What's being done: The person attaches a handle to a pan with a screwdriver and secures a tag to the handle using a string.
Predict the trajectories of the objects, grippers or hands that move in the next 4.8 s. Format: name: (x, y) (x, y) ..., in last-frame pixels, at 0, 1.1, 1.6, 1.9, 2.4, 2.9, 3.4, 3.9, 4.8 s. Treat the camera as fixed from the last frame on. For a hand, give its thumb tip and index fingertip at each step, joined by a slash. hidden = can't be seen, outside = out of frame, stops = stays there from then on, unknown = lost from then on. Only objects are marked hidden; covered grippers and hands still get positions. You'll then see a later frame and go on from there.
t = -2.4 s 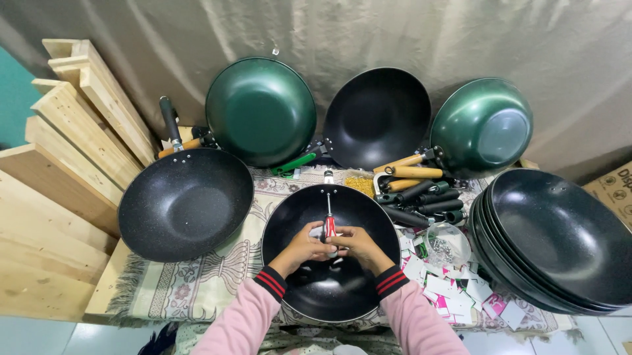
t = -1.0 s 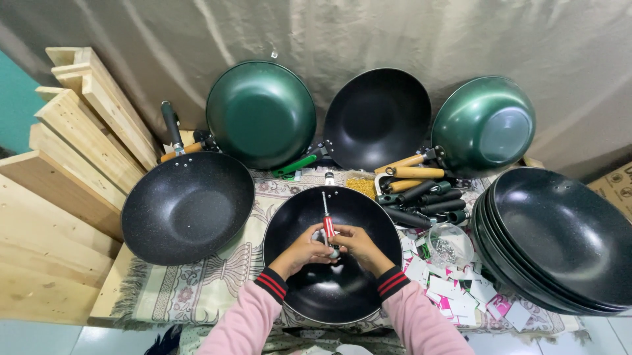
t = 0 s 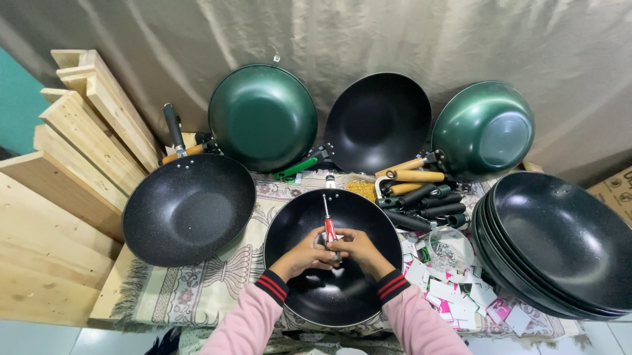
right hand: (323, 245)/(329, 231) (324, 239)/(328, 228) (322, 240)/(326, 228) (323, 238)/(327, 230) (324, 239)/(326, 230) (328, 241)/(329, 236) (328, 241)/(328, 238) (328, 238)/(331, 238) (325, 244)/(326, 243)

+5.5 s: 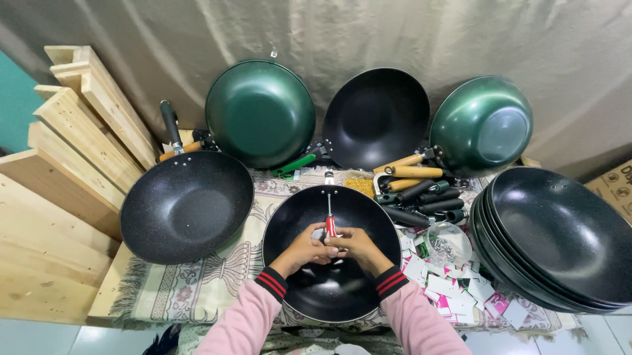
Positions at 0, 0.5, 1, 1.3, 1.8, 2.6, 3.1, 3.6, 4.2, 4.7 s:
left hand: (337, 252)/(326, 225) (337, 256)/(328, 228) (336, 257)/(329, 227) (336, 252)/(327, 225) (337, 254)/(329, 227) (337, 254)/(327, 222) (337, 255)/(326, 221) (337, 250)/(325, 221) (341, 251)/(329, 224) (349, 259)/(337, 223)
right hand: (324, 240)/(327, 232) (322, 243)/(328, 230) (325, 244)/(332, 226) (326, 242)/(334, 225) (326, 241)/(335, 220) (328, 238)/(336, 221) stops

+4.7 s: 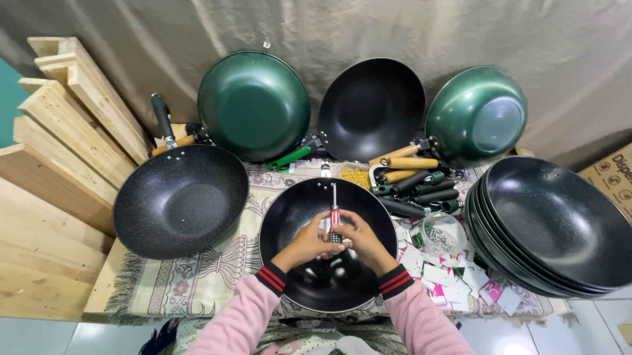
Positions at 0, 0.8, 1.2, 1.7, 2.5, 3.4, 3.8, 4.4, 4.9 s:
red-striped screwdriver: (335, 219) (404, 235) (385, 246) (382, 250) (377, 256) stops
black wok with metal bracket: (328, 245) (328, 245) (311, 259) (307, 260) (290, 273) (302, 270) stops
black tubular handle grip: (402, 209) (402, 209) (402, 209) (402, 209) (386, 218) (380, 216) (371, 221) (376, 211) (407, 208)
left hand: (343, 249)/(331, 214) (400, 276)/(391, 246) (376, 251)/(372, 252) (370, 223)/(352, 198) (368, 236)/(363, 209) (383, 223)/(376, 203) (373, 222)/(368, 203) (370, 223)/(362, 209) (370, 230)/(368, 207)
right hand: (328, 226)/(334, 210) (393, 244)/(400, 228) (378, 254)/(380, 238) (376, 250)/(379, 241) (379, 218)/(378, 207) (378, 221)/(377, 206) (359, 220)/(364, 206) (382, 200)/(385, 192) (411, 196)/(420, 195)

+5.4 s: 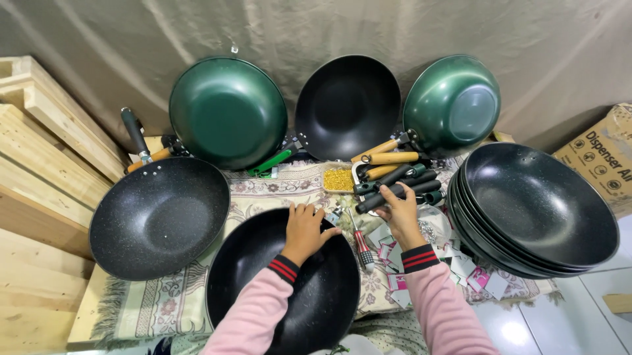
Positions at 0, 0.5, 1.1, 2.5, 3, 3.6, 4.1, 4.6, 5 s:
black wok with metal bracket: (283, 284) (278, 290) (277, 288) (276, 291) (279, 297) (286, 296) stops
black tubular handle grip: (380, 199) (351, 189) (346, 190) (339, 192) (337, 193) (352, 192) stops
green end cap with long bolt: hidden hidden hidden hidden hidden hidden (414, 200) (371, 204) (357, 214)
left hand: (339, 231)/(322, 218) (338, 215)/(322, 212) (334, 214)/(323, 212) (333, 217)/(322, 206) (328, 213)/(315, 205) (412, 207)/(407, 191) (404, 213)/(405, 200) (363, 215)/(366, 210) (352, 225)/(353, 227)
right hand: (382, 184)/(397, 183) (349, 176)/(369, 163) (341, 177)/(357, 168) (329, 193)/(356, 176) (350, 211)/(353, 202) (418, 193)/(409, 174) (423, 183)/(425, 176) (376, 202)/(381, 196) (366, 194)/(357, 194)

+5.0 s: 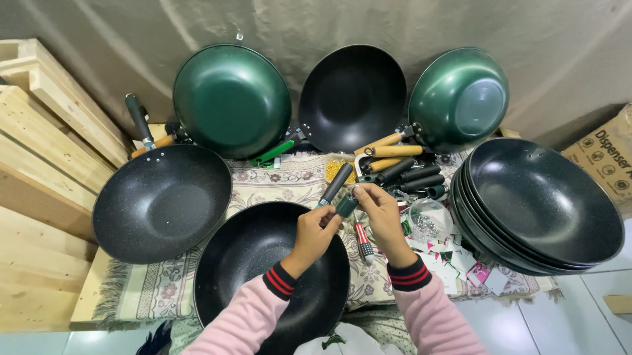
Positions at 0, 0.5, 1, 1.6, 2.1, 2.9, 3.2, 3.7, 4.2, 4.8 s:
black wok with metal bracket: (272, 279) (276, 276) (261, 285) (243, 293) stops
black tubular handle grip: (337, 182) (340, 178) (330, 186) (326, 200) (326, 201) stops
green end cap with long bolt: (347, 205) (381, 198) (392, 189) (398, 164) (362, 172) (348, 185) stops
left hand: (341, 217)/(342, 218) (335, 195)/(327, 178) (329, 206)/(314, 210) (325, 220)/(309, 221) (325, 221)/(310, 222) stops
right hand: (355, 186)/(347, 186) (397, 182)/(385, 182) (409, 177)/(398, 175) (420, 155)/(410, 152) (373, 158)/(362, 158) (358, 167)/(353, 164) (355, 167)/(354, 166) (351, 168)/(354, 167) (355, 169)/(355, 170) (346, 172)/(352, 167)

